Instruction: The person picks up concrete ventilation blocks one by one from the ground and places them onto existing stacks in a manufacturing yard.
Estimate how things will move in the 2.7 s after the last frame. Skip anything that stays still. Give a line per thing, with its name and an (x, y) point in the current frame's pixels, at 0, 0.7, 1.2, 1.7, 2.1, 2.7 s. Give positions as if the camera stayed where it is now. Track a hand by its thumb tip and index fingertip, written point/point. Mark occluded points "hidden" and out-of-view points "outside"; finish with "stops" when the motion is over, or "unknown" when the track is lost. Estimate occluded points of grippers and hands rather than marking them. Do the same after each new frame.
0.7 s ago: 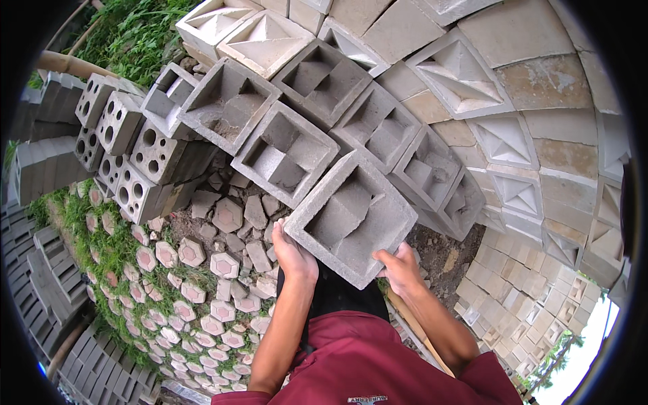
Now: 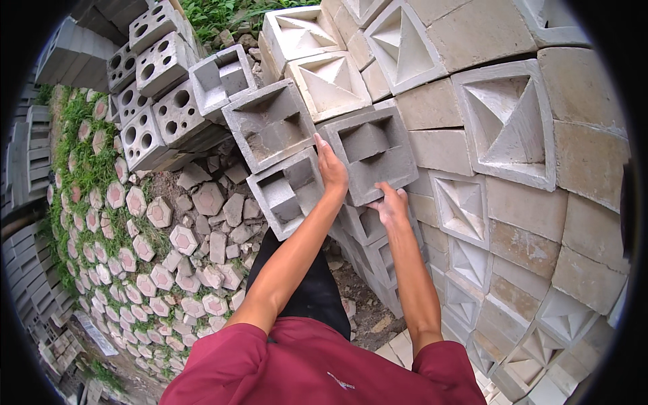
gray square concrete ventilation block: (371, 152) (367, 151) (368, 148) (361, 266) (322, 292) (293, 267)
left hand: (324, 143)/(317, 136) (339, 139)/(318, 132) (331, 137)/(316, 129) (300, 241)/(308, 246) (292, 274)/(299, 278) (271, 251)/(274, 255)
right hand: (378, 183)/(381, 182) (376, 176)/(382, 177) (376, 175)/(378, 175) (370, 296)/(374, 289) (325, 316)/(330, 313) (297, 282)/(301, 280)

